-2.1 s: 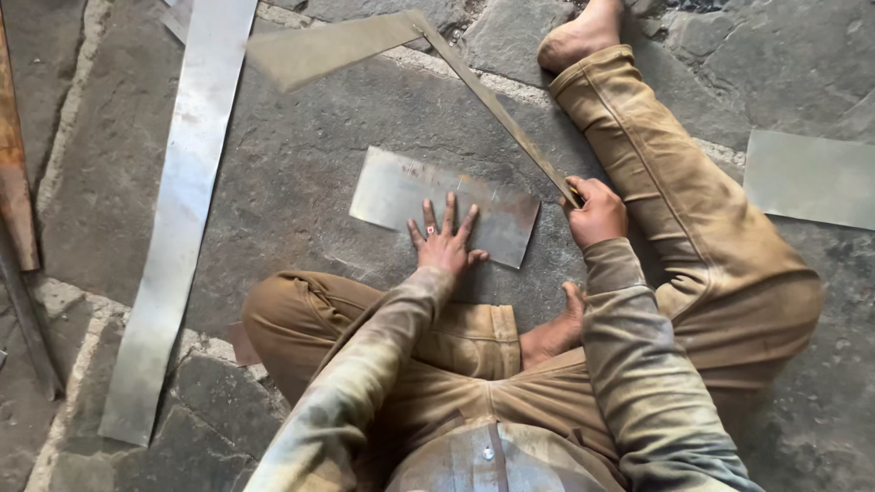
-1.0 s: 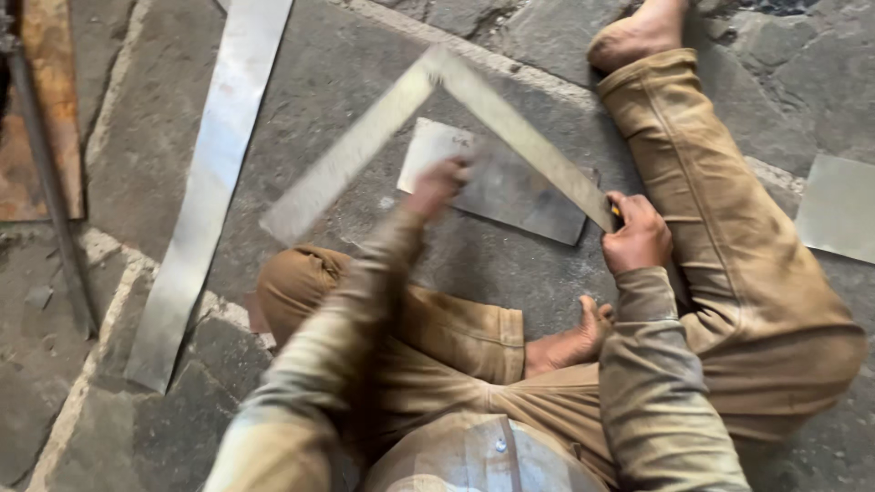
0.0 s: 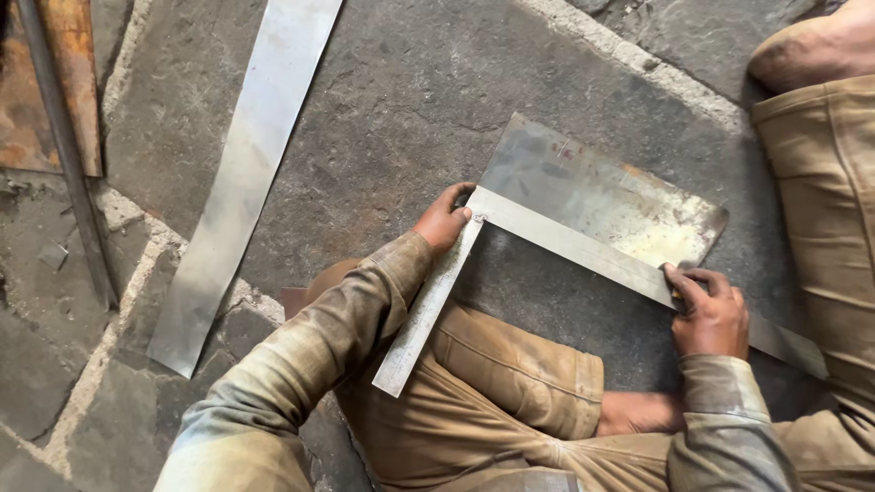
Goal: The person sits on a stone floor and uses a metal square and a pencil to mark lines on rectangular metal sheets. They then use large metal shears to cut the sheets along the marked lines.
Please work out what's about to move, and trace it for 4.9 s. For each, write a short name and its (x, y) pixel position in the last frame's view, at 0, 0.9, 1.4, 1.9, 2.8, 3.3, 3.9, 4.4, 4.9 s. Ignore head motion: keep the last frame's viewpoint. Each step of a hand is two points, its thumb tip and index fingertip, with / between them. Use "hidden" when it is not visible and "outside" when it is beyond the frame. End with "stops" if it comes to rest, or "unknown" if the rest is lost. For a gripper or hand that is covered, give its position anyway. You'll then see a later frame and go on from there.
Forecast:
L-shaped metal square: (581, 250) (570, 245) (550, 240) (551, 239) (564, 248) (559, 244) (549, 240) stops
small yellow marking pencil: (677, 298) (580, 238) (534, 209) (535, 207) (590, 230) (581, 230) (615, 240) (611, 242) (683, 211)
left hand: (468, 210)/(473, 186) (470, 210)/(470, 189) (469, 210)/(469, 190) (473, 208)/(471, 188) (474, 209)/(458, 189) (472, 209)/(457, 190) (458, 204)/(441, 186) stops
right hand: (685, 300)/(667, 270) (590, 240)/(589, 223) (538, 214)/(538, 204) (538, 213)/(538, 203) (598, 238)/(598, 226) (587, 236)/(588, 229) (622, 250)/(623, 237) (617, 250)/(618, 237) (673, 225)/(684, 220)

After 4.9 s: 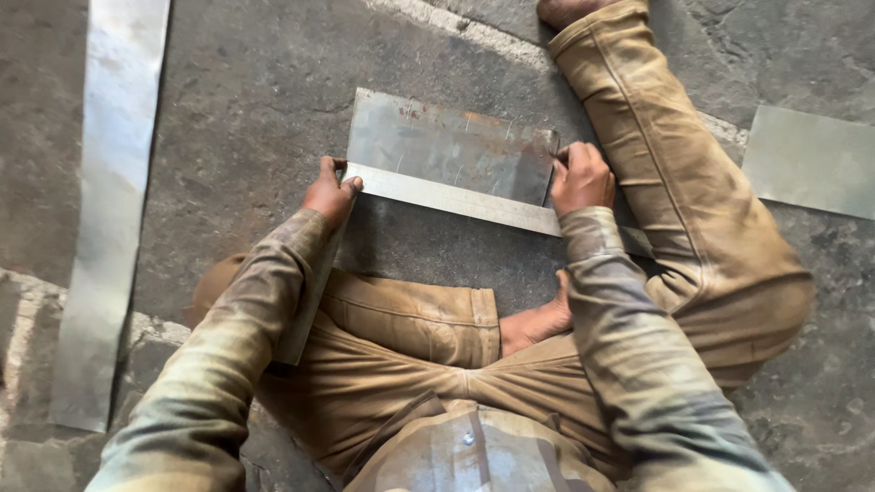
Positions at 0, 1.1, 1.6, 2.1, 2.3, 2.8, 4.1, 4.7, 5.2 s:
L-shaped metal square: (448, 200) (474, 97) (432, 188) (425, 174) (424, 167) (420, 160) (426, 176) (424, 172) (416, 167)
rust-spotted rectangular metal sheet: (451, 153) (443, 203) (435, 185) stops
small yellow marking pencil: (556, 156) (577, 189) (499, 223) (490, 226) (488, 219) hidden (481, 213) stops
left hand: (357, 181)/(339, 164) (447, 227)/(392, 185) (382, 182)/(401, 144) (387, 169)/(403, 133) (385, 170)/(401, 128) (381, 154)/(393, 117) (380, 168)/(394, 131) (380, 165)/(394, 131) (372, 161)/(386, 124)
right hand: (551, 170)/(559, 164) (558, 206)/(575, 178) (483, 243)/(507, 204) (477, 235)/(498, 202) (479, 231)/(496, 195) (477, 223)/(491, 185) (479, 230)/(493, 193) stops

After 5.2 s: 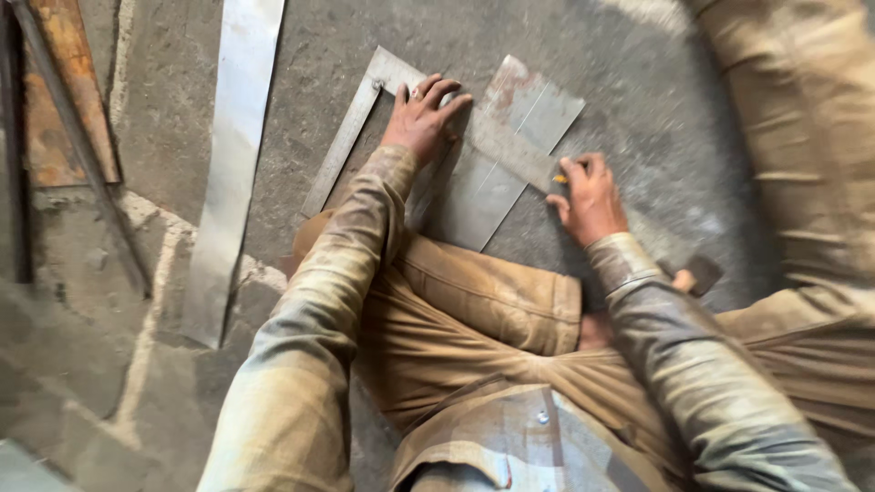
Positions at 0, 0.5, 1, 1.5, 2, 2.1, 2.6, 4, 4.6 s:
L-shaped metal square: (489, 138) (445, 97) (448, 102) (499, 103) (512, 113) (518, 112) (510, 97) (491, 116) (482, 107)
rust-spotted rectangular metal sheet: (503, 153) (503, 153) (503, 153) (492, 130) (505, 145) (507, 149) (536, 102) stops
small yellow marking pencil: (559, 179) (487, 92) (538, 142) hidden hidden hidden hidden (570, 168) (573, 175)
left hand: (445, 133)/(462, 95) (516, 161)/(456, 104) (509, 162)/(447, 105) (493, 216)/(471, 173) (522, 195)/(455, 142) (529, 199)/(455, 137) (476, 127)/(471, 105) (447, 112)/(464, 75) (452, 112)/(467, 78)
right hand: (550, 204)/(564, 165) (505, 106)/(490, 90) (538, 137)/(530, 135) (585, 188)/(602, 144) (609, 191)/(623, 146) (611, 190)/(627, 146) (610, 194)/(619, 148) (563, 196)/(577, 157) (567, 200)/(577, 159)

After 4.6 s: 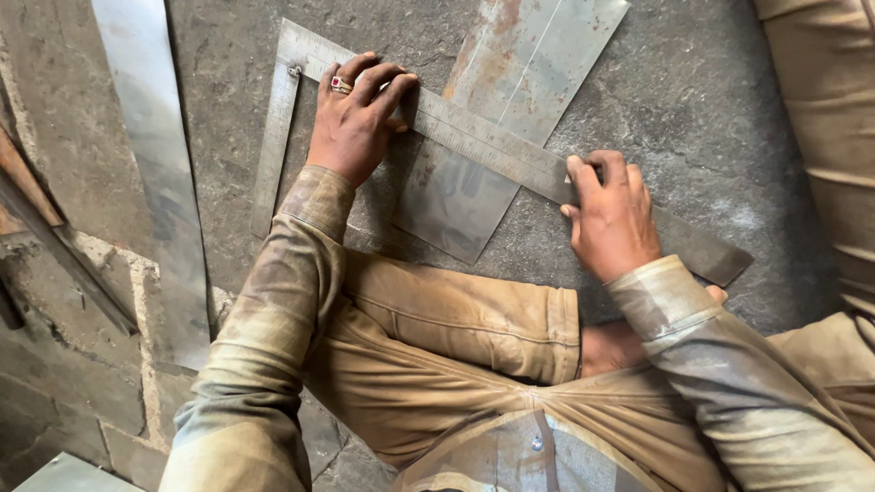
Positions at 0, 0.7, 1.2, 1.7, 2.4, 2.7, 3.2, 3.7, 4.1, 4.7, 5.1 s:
L-shaped metal square: (437, 119) (440, 120) (435, 120) (427, 121) (440, 100) (442, 88) (436, 117) (420, 125) stops
rust-spotted rectangular metal sheet: (503, 107) (503, 107) (503, 107) (503, 107) (499, 102) (504, 98) (535, 24) (513, 26) stops
small yellow marking pencil: (569, 179) (569, 180) (570, 177) (476, 106) (591, 138) (586, 148) (577, 164) (569, 180) (567, 185) (553, 189) (554, 185)
left hand: (403, 122)/(410, 78) (404, 126)/(409, 77) (396, 127)/(402, 79) (484, 166)/(422, 114) (497, 181)/(411, 119) (481, 239)/(403, 167) (505, 201)/(414, 143) (377, 135)/(385, 87) (388, 136)/(396, 83) stops
right hand: (566, 210)/(571, 160) (565, 210)/(569, 158) (567, 210)/(571, 159) (506, 119)/(480, 104) (625, 149)/(603, 129) (593, 179)/(611, 128) (582, 195)/(596, 147) (564, 209)/(575, 160) (557, 219)/(573, 159) (550, 208)/(559, 158) (549, 207)/(558, 156)

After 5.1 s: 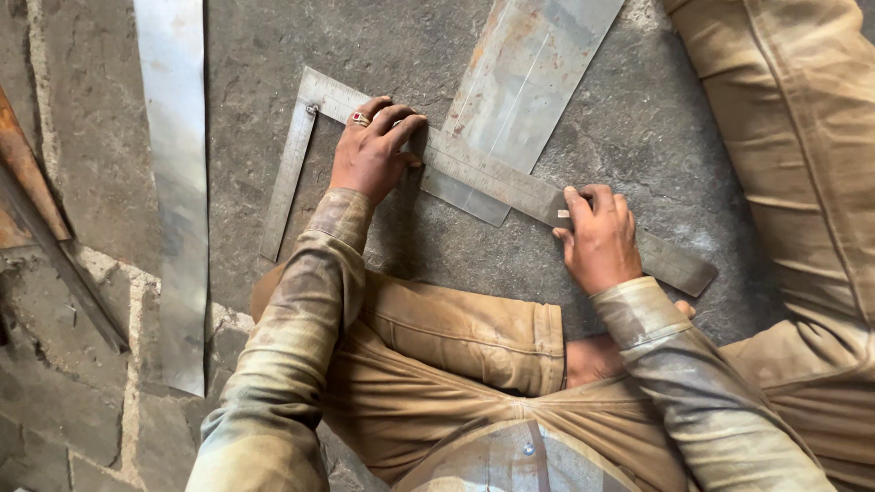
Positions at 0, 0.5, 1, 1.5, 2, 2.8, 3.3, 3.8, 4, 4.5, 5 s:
L-shaped metal square: (440, 153) (446, 152) (439, 155) (421, 162) (415, 180) (369, 194) (460, 113) outside outside outside outside
rust-spotted rectangular metal sheet: (526, 75) (526, 75) (526, 75) (526, 75) (526, 75) (475, 120) (448, 41) stops
long shiny metal strip: (176, 137) (176, 137) (176, 137) (176, 137) (176, 137) (176, 137) (176, 137) (213, 246) (215, 259) (170, 300) (294, 296)
small yellow marking pencil: (563, 215) (564, 211) (569, 192) (452, 160) (556, 203) hidden hidden hidden hidden (655, 249) hidden
left hand: (415, 163)/(421, 118) (417, 160)/(420, 117) (422, 167)/(404, 108) (490, 204)/(428, 168) (504, 229)/(428, 180) (446, 217)/(428, 201) (399, 103)/(386, 82) (234, 260)/(172, 260) (227, 265)/(180, 261) (187, 278)/(121, 275) (276, 352)/(283, 346)
right hand: (558, 234)/(567, 189) (561, 229)/(567, 185) (569, 211)/(567, 172) (475, 166)/(454, 157) (580, 202)/(560, 196) (568, 224)/(532, 185) (518, 270)/(514, 220) (556, 246)/(563, 195) (590, 224)/(605, 170) (623, 251)/(650, 200) (605, 340)/(640, 291)

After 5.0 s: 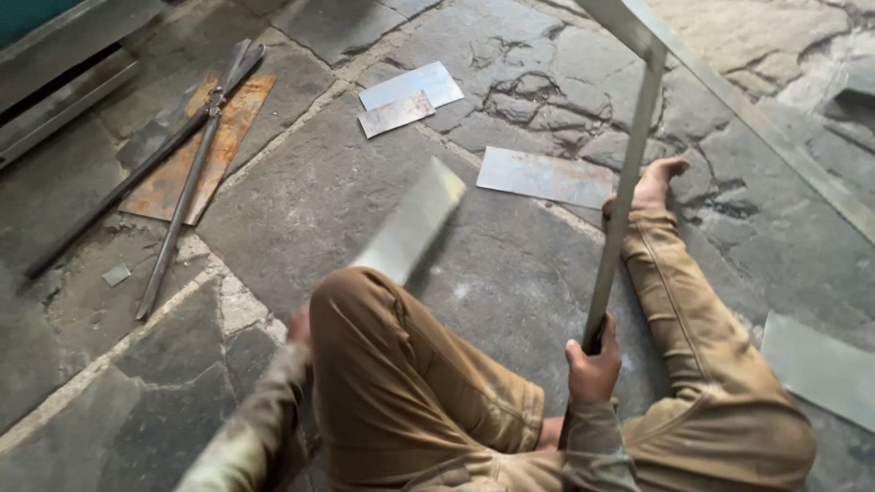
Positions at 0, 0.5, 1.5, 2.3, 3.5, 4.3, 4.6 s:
L-shaped metal square: (632, 164) (500, 219) (494, 265) (493, 264) stops
long shiny metal strip: (358, 280) (466, 329) stops
small yellow marking pencil: hidden hidden hidden (558, 294) (519, 271) (562, 244) (519, 271)
left hand: (324, 300)/(324, 305) (307, 356)/(304, 352) (461, 254)/(476, 232) (473, 257)/(479, 232) stops
right hand: (572, 340)/(600, 311) (579, 328)/(581, 292) (552, 335)/(568, 310) (559, 302)/(555, 292) (523, 275)/(525, 272) (553, 252)/(545, 257) (522, 276)/(525, 272)

